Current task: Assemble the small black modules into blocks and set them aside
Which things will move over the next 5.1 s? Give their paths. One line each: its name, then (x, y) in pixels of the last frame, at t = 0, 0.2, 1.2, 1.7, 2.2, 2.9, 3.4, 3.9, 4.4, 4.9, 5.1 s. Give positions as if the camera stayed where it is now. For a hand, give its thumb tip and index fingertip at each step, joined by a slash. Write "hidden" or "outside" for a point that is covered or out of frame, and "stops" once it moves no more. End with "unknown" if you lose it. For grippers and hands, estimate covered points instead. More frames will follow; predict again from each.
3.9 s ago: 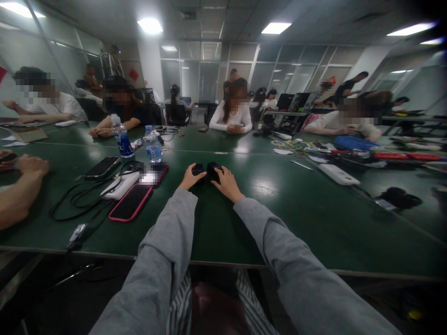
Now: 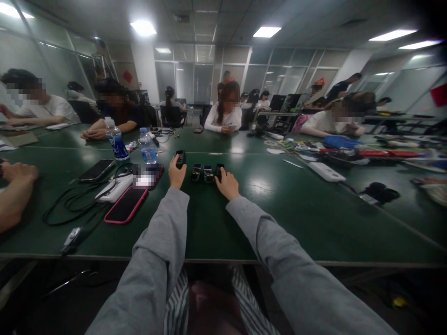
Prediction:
black plastic module casing: (181, 159) (183, 166) (190, 172) (191, 168) (191, 168) (191, 168) (190, 172) (190, 171) (192, 170) stops
left hand: (185, 165)/(179, 154) (186, 172)/(183, 161) (196, 178)/(194, 166) (202, 182)/(203, 172) (203, 180)/(202, 173) (203, 176)/(202, 172) (185, 167)/(185, 164) (189, 168)/(188, 165) (198, 170)/(196, 167) (204, 178)/(202, 173) (205, 177)/(202, 173)
right hand: (216, 177)/(223, 168) (217, 177)/(223, 168) (208, 178)/(210, 168) (209, 180)/(207, 172) (209, 180)/(208, 173) (209, 180)/(210, 173) (225, 170)/(229, 164) (209, 177)/(216, 166) (207, 182)/(207, 174) (209, 179)/(215, 166) (209, 179)/(218, 166)

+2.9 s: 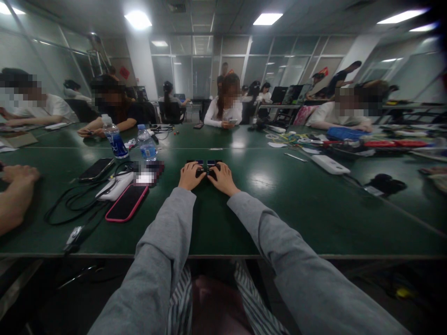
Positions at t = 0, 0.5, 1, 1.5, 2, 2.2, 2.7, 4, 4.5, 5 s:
left hand: (203, 172)/(202, 168) (185, 164)/(185, 161) (189, 164)/(188, 162) (198, 167)/(195, 163) (205, 174)/(202, 169) (205, 173)/(203, 169) (180, 172)/(178, 168) (183, 175)/(181, 170) unknown
right hand: (209, 176)/(210, 169) (226, 165)/(229, 159) (209, 174)/(216, 162) (207, 178)/(207, 170) (209, 175)/(215, 162) (210, 175)/(218, 162) (229, 163)/(227, 162) (223, 168)/(220, 162) stops

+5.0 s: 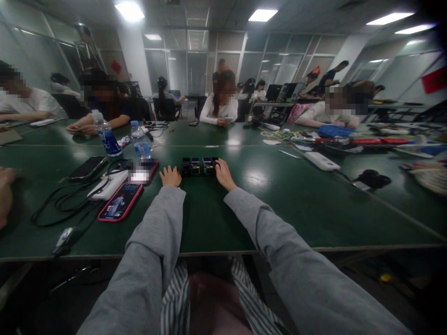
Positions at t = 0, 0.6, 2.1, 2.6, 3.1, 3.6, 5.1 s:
black plastic module casing: (215, 166) (215, 166) (215, 166) (216, 165) (217, 165) (221, 161) (240, 164)
right hand: (218, 164)/(215, 161) (219, 163)/(215, 160) (206, 171)/(214, 161) (207, 170)/(217, 160) (217, 164)/(219, 161) (228, 162)/(225, 162) (244, 169)/(252, 161)

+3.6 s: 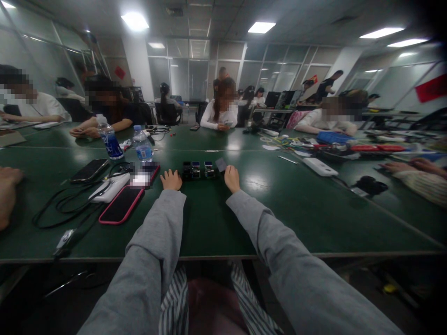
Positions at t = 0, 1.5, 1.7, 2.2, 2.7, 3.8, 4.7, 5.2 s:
black plastic module casing: (221, 166) (239, 169) (299, 181) (336, 203) stops
green circuit board module with ports: (209, 169) (209, 169) (209, 169) (209, 169) (208, 168) (211, 170) (219, 175) (343, 189)
right hand: (228, 166)/(225, 167) (243, 174)/(251, 165) (297, 186)/(310, 178) (333, 190)/(368, 180) (206, 177)/(205, 167) (219, 168)/(216, 170) (222, 180)/(221, 171) (335, 191)/(345, 181)

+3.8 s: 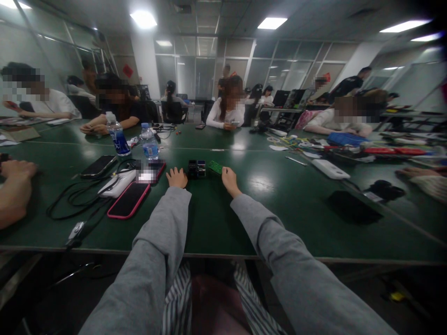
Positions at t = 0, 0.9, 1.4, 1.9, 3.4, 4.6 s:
black plastic module casing: (353, 207) (353, 207) (353, 207) (353, 207) (347, 207) (219, 166)
green circuit board module with ports: (216, 168) (224, 174) (356, 192) hidden (354, 203) (219, 163)
right hand: (224, 167)/(221, 169) (227, 179)/(226, 170) (346, 194)/(358, 184) unknown

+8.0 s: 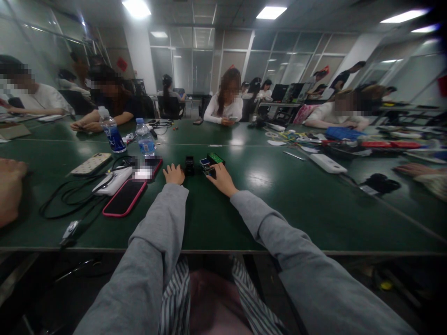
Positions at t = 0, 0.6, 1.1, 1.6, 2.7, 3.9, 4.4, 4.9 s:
black plastic module casing: (189, 166) (189, 166) (189, 166) (189, 166) (208, 183) hidden hidden (345, 188)
green circuit board module with ports: (207, 167) (208, 183) (341, 191) (360, 199) (360, 199) (360, 199) (360, 199) hidden
right hand: (208, 176)/(210, 168) (218, 192)/(217, 184) (326, 195)/(336, 194) unknown

